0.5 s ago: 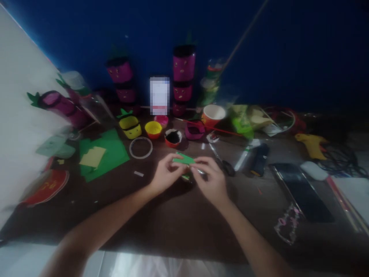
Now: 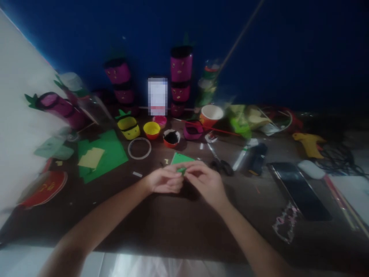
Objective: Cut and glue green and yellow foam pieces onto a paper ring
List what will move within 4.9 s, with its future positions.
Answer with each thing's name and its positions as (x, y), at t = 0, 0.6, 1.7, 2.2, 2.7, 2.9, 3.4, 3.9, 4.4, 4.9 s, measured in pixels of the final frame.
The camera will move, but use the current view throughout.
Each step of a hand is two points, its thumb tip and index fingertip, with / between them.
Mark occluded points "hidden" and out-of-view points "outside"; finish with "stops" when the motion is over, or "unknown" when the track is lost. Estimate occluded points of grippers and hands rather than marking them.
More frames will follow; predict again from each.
yellow pineapple cup with face: (129, 128) (129, 128) (129, 128) (129, 128) (130, 129) (143, 137) (152, 141) (152, 142) stops
left hand: (182, 175)/(193, 167) (179, 181)/(184, 180) (173, 174)/(185, 171) (136, 141)/(105, 118) (133, 138)/(105, 116) (144, 147)/(117, 122) (154, 154)/(125, 126) (155, 154)/(125, 126) (155, 155)/(125, 127) (153, 155)/(128, 130)
right hand: (188, 174)/(187, 174) (184, 180)/(184, 182) (192, 174)/(194, 178) (193, 172)/(194, 174) (185, 170)/(186, 174) (174, 162)/(174, 165) (163, 153)/(162, 155) (163, 152)/(161, 153) (162, 151)/(161, 153) (168, 161)/(158, 155)

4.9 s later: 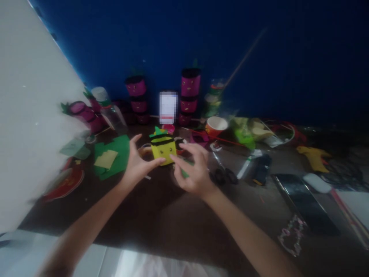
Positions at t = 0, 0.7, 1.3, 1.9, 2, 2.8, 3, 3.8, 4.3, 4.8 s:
yellow pineapple cup with face: (164, 149) (164, 151) (145, 141) (136, 131) (138, 130) (137, 133) (139, 138) (161, 156) (157, 153) (138, 132)
left hand: (164, 158)/(143, 136) (164, 160)/(144, 138) (144, 147)/(127, 135) (140, 138)/(120, 125) (142, 138)/(122, 125) (137, 137)/(120, 126) (136, 142)/(124, 130) (156, 161)/(146, 138) (152, 158)/(142, 138) (140, 140)/(122, 125)
right hand: (178, 165)/(170, 158) (177, 173)/(165, 161) (196, 182)/(189, 167) (196, 188)/(188, 184) (195, 188)/(188, 184) (194, 186)/(188, 183) (188, 184)/(185, 183) (175, 175)/(175, 176) (188, 187)/(179, 184) (226, 160)/(224, 162)

